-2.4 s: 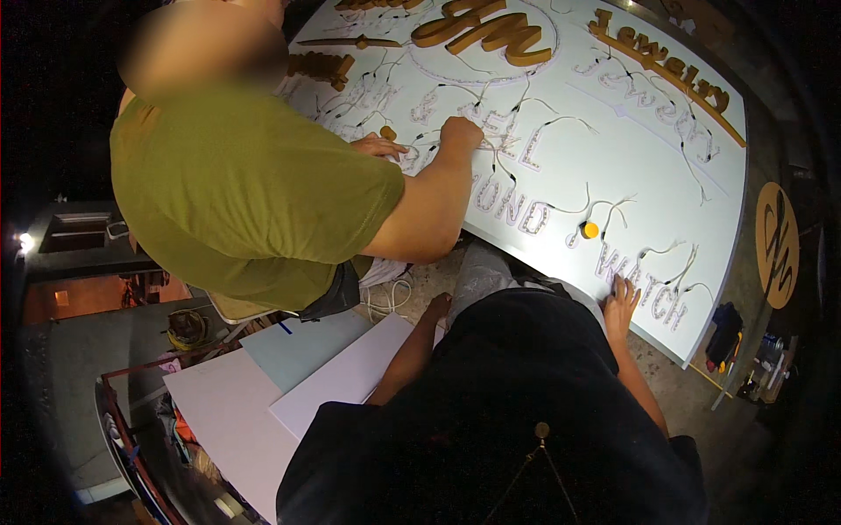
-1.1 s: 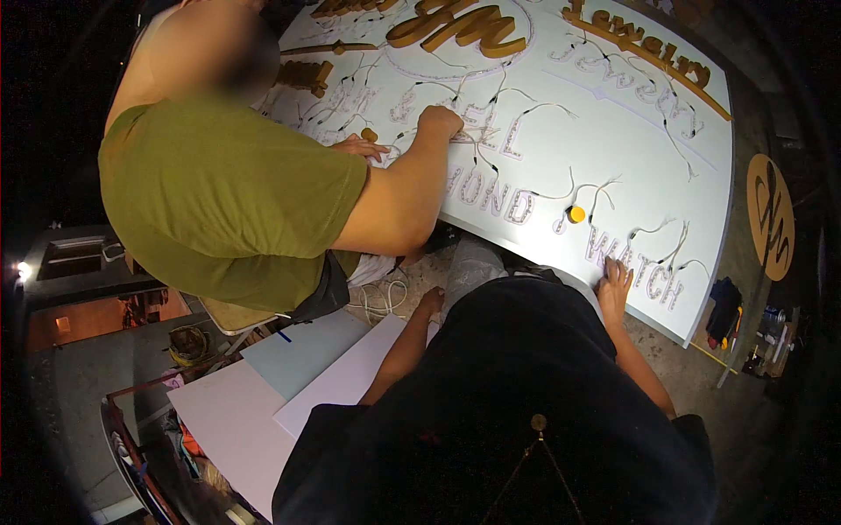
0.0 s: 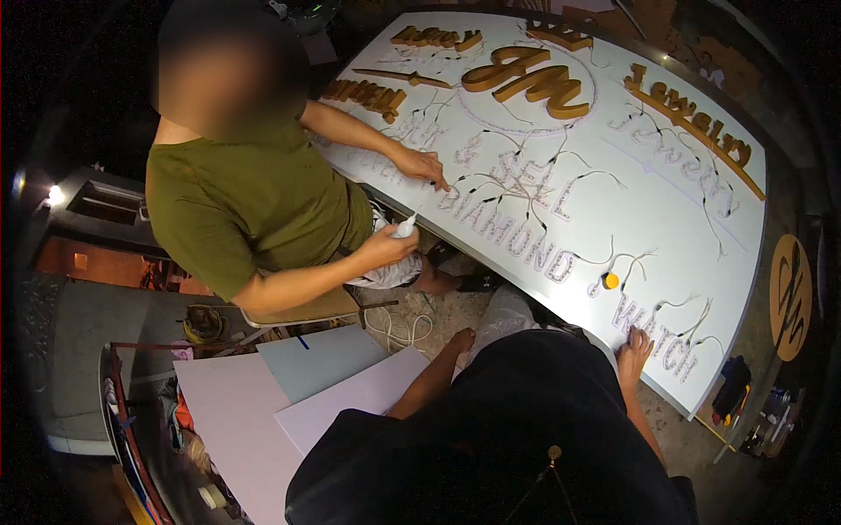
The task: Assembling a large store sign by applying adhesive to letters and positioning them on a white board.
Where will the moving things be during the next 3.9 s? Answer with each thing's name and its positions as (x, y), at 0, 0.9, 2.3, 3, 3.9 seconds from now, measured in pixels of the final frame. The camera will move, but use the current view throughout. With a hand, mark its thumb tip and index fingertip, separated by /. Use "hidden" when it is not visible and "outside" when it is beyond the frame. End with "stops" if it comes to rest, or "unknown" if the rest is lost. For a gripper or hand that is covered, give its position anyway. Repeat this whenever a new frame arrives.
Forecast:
left hand: (474, 337)/(473, 337) (482, 335)/(474, 334) (465, 338)/(461, 340) (461, 247)/(451, 226) (467, 234)/(455, 215)
right hand: (624, 349)/(626, 346) (629, 348)/(634, 333) (630, 351)/(635, 352) (560, 373)/(582, 358) (534, 408)/(554, 406)

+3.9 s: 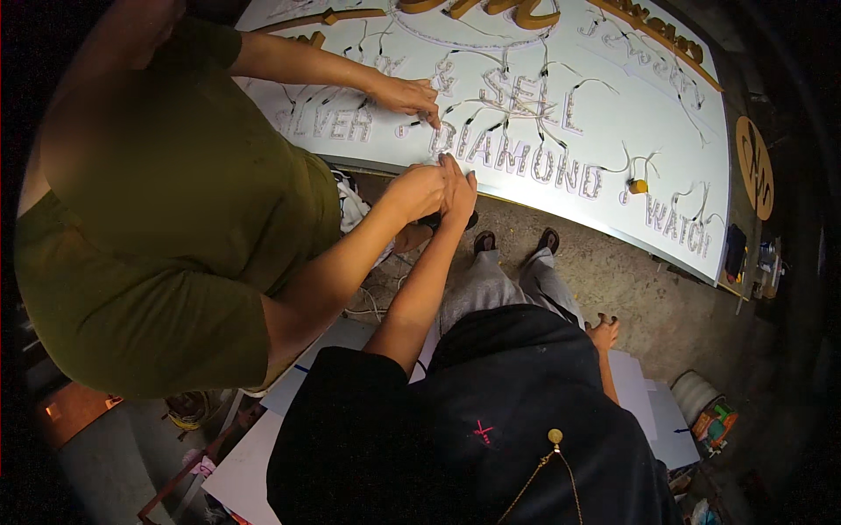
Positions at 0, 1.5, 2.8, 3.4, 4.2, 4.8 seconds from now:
left hand: (470, 174)/(448, 155) (489, 232)/(467, 203) (475, 265)/(460, 236) (449, 202)/(457, 193) (455, 198)/(450, 193) (443, 195)/(443, 194)
right hand: (586, 325)/(601, 315) (580, 331)/(589, 326) (582, 315)/(584, 312) (579, 311)/(580, 307) (574, 313)/(578, 309) (569, 320)/(571, 316)

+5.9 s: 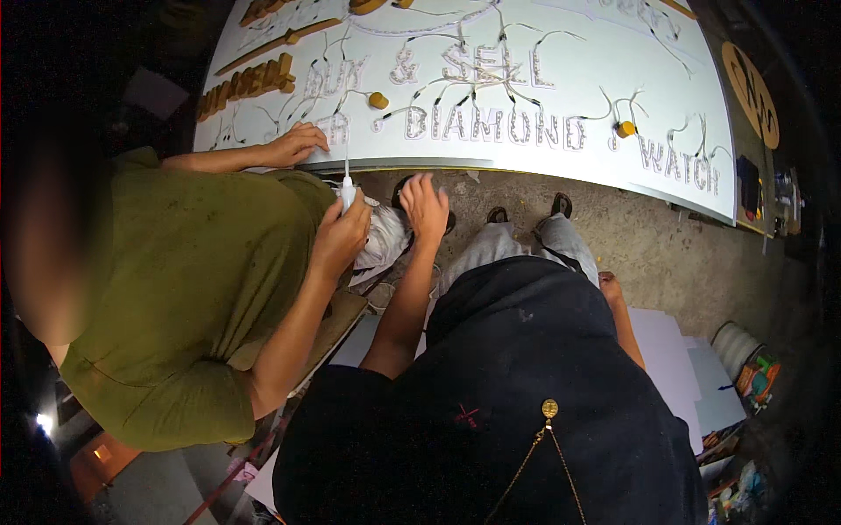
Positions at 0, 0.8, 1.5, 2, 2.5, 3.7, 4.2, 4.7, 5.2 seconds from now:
left hand: (441, 192)/(428, 177) (472, 146)/(462, 134) (466, 128)/(443, 106) (475, 125)/(436, 94) (472, 125)/(431, 91) (491, 116)/(443, 86) (508, 125)/(470, 89) stops
right hand: (594, 276)/(598, 272) (609, 273)/(612, 266) (528, 142)/(510, 120) (506, 137)/(497, 121) (501, 138)/(495, 121) (544, 149)/(537, 123) (528, 140)/(523, 117) stops

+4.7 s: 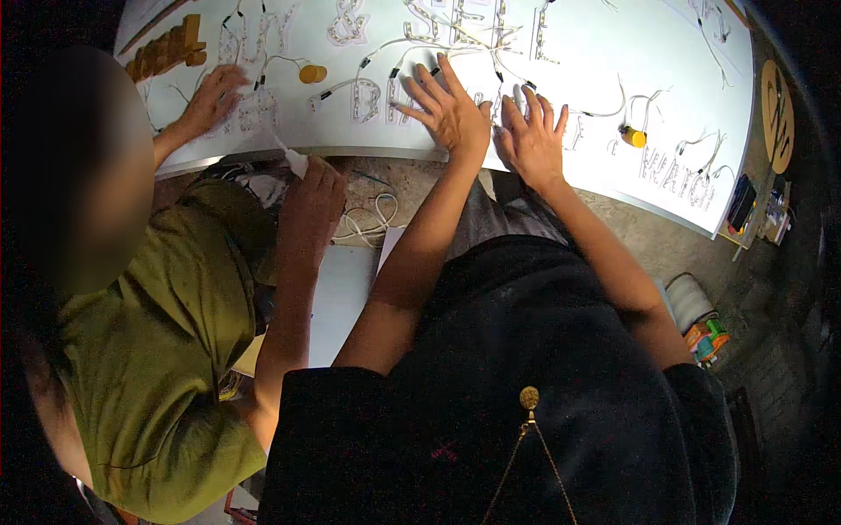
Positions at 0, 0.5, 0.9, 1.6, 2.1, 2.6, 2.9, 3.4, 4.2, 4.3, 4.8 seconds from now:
large white sign board: (457, 42) (457, 42) (457, 42) (457, 42) (457, 42) (457, 42) (457, 42) (457, 42) (524, 1) (521, 0) outside
left hand: (488, 101)/(438, 59) (487, 101)/(436, 58) (492, 104)/(450, 66) (407, 206)/(391, 184) (414, 206)/(401, 196) (408, 206)/(399, 198) (396, 230)/(391, 226) (413, 204)/(406, 199) (420, 170)/(414, 169) (413, 161)/(413, 162) (390, 149)/(404, 158)
right hand: (506, 128)/(512, 98) (514, 133)/(517, 104) (544, 152)/(547, 124) (590, 216)/(605, 187) unknown

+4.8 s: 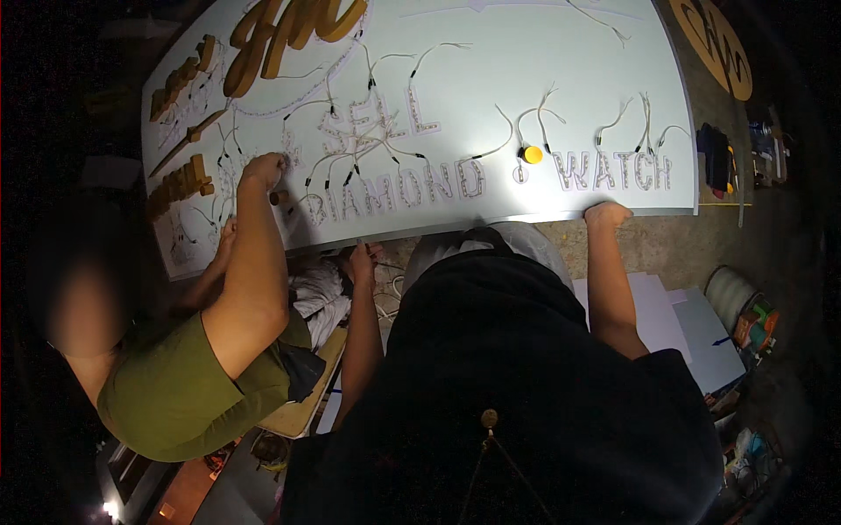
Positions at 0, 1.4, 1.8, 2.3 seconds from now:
large white sign board: (378, 94) (336, 114) (335, 112) (363, 81)
left hand: (357, 240)/(371, 244) (365, 221)/(381, 223) (364, 220)/(380, 222) (368, 213)/(385, 215)
right hand: (627, 209)/(612, 195) (602, 188)/(610, 198) (594, 196)/(610, 202) (616, 194)/(619, 199)

